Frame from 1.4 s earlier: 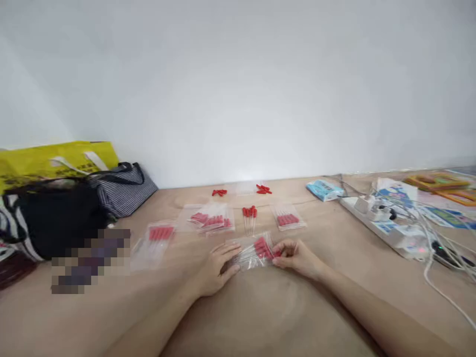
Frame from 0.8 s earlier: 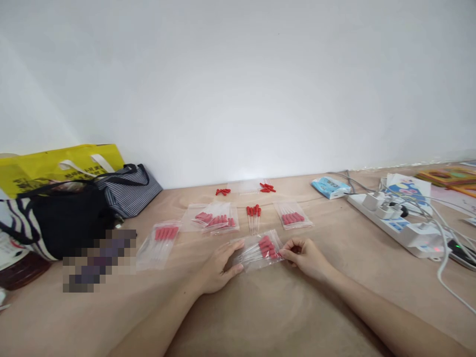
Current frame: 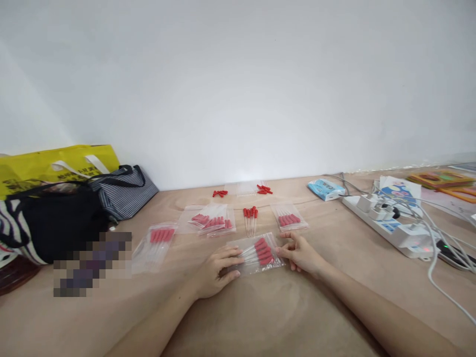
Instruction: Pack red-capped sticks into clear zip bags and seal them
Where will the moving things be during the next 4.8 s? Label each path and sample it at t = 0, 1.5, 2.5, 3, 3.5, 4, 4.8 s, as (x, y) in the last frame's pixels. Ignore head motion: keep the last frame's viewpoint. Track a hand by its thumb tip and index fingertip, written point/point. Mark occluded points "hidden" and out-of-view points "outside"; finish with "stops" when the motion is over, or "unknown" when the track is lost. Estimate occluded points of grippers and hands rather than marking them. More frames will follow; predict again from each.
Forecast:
clear zip bag of red-capped sticks: (255, 254) (279, 212) stops
clear zip bag: (187, 218) (191, 216) (254, 260) stops
red-capped stick: (251, 221) (251, 221) (251, 221) (251, 221) (251, 221) (250, 219) (290, 231)
left hand: (238, 272)/(247, 262) (191, 215)/(183, 212) (247, 264)/(249, 245) (251, 275)/(253, 247) (241, 273)/(248, 250) (241, 273)/(248, 255) (239, 271)/(247, 255)
right hand: (274, 249)/(279, 239) (284, 218)/(287, 217) (270, 245)/(271, 252) (271, 286)/(261, 270) (270, 251)/(270, 256) (254, 208)/(253, 211) (300, 215)/(301, 214)

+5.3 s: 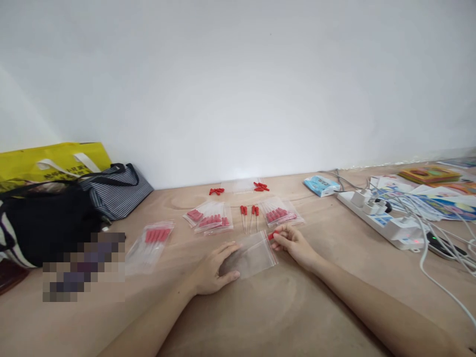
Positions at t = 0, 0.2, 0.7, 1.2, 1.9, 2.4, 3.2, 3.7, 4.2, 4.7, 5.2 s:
red-capped stick: (263, 241) (254, 253) stops
red-capped stick: (257, 218) (257, 218) (257, 218) (266, 223) (279, 229) (288, 227) (256, 246) (251, 250) stops
red-capped stick: (252, 217) (252, 217) (252, 217) (252, 217) (252, 217) (252, 217) (252, 217) (252, 217) (254, 214) (290, 227) (276, 235)
left hand: (237, 274)/(241, 247) (239, 275)/(243, 247) (238, 273)/(243, 252) (236, 274)/(242, 257) (236, 273)/(241, 251) (235, 274)/(240, 246) (236, 273)/(241, 246) (238, 274)/(244, 253) (237, 275)/(243, 255) unknown
right hand: (274, 234)/(277, 234) (265, 250)/(266, 248) (265, 216)/(264, 217) unknown

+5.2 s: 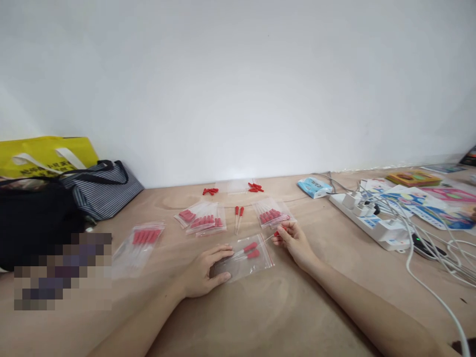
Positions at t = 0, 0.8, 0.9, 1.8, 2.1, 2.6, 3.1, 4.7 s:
red-capped stick: (269, 238) (242, 250) (242, 250) (242, 251) (242, 251) (242, 251) (242, 251) hidden
red-capped stick: (240, 219) (240, 219) (240, 219) (244, 218) (265, 211) (273, 232) (253, 240) hidden
right hand: (278, 227)/(282, 228) (259, 248)/(261, 255) (260, 248)/(260, 255) (241, 209)/(240, 208) (268, 198)/(268, 193) (281, 219)/(287, 220) (262, 234)/(267, 233) (246, 204)/(246, 193)

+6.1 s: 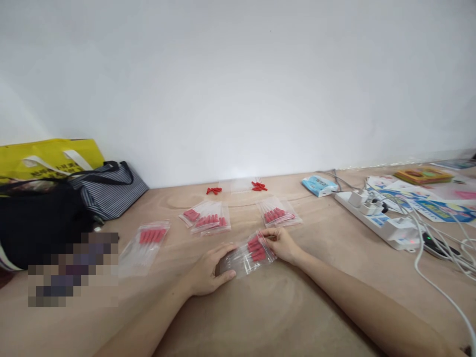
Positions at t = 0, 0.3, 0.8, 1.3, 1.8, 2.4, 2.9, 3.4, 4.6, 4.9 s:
clear zip bag: (251, 255) (250, 256) (253, 260) (255, 245) (249, 240) (249, 233) (247, 229) stops
left hand: (233, 273)/(238, 248) (233, 274)/(238, 249) (236, 272)/(246, 253) (245, 251)/(244, 245) (247, 253)/(244, 249) (237, 252)/(238, 247) (233, 244)/(237, 244) (232, 245)/(232, 248) (248, 245)/(250, 246) (246, 245)/(249, 245)
right hand: (257, 240)/(257, 241) (257, 238)/(263, 242) (270, 249)/(269, 242) (270, 254)/(276, 250) (256, 250)/(262, 249) (265, 250)/(263, 245) (262, 242)/(263, 242) (263, 244)/(264, 246) (259, 242)/(259, 245) (260, 242)/(259, 244)

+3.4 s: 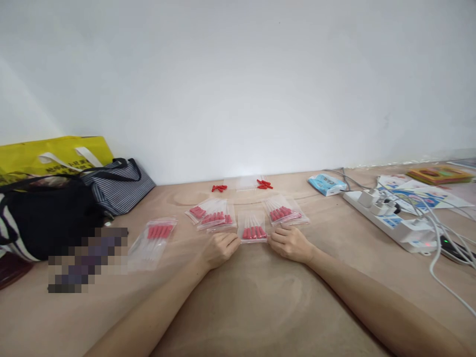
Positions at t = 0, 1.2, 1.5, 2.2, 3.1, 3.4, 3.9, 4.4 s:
clear zip bag of red-capped sticks: (279, 209) (279, 209) (279, 209) (279, 209) (279, 209) (278, 210) (277, 210) (267, 224)
clear zip bag: (253, 227) (250, 228) (251, 228) (250, 228) (252, 226) (254, 219) (250, 209) (254, 217)
left hand: (238, 242)/(238, 245) (254, 243)/(256, 243) (252, 242)/(255, 243) (256, 243)/(256, 244) (251, 247)/(245, 237) (264, 248)/(264, 228) (261, 234)/(263, 217) (248, 247)/(252, 236)
right hand: (269, 242)/(271, 244) (265, 240)/(265, 242) (266, 240)/(265, 242) (263, 241)/(263, 245) (265, 234)/(269, 239) (287, 212)/(287, 210) (286, 208)/(294, 217) (285, 223)/(289, 231)

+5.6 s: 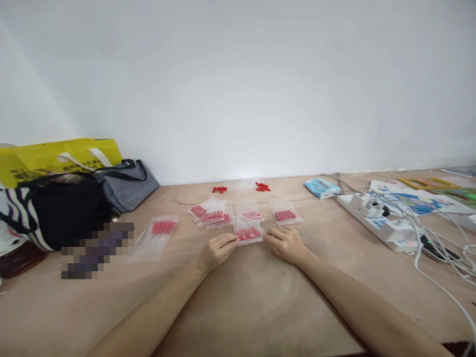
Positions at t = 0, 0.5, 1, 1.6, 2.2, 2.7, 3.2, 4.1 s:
clear zip bag of red-capped sticks: (248, 229) (247, 228) (243, 226) (248, 229) (251, 227) (254, 209) (263, 208) (263, 208)
left hand: (236, 246)/(242, 246) (235, 243)/(239, 246) (237, 244)/(241, 244) (236, 243)/(239, 245) (236, 246)/(240, 238) (239, 242)/(243, 238) (258, 221)/(258, 209) (247, 229)/(253, 216)
right hand: (268, 238)/(265, 241) (266, 239)/(267, 243) (243, 241)/(244, 244) (261, 239)/(265, 241) (271, 236)/(267, 238) (274, 212)/(272, 213) (290, 212)/(296, 211) (299, 214)/(305, 219)

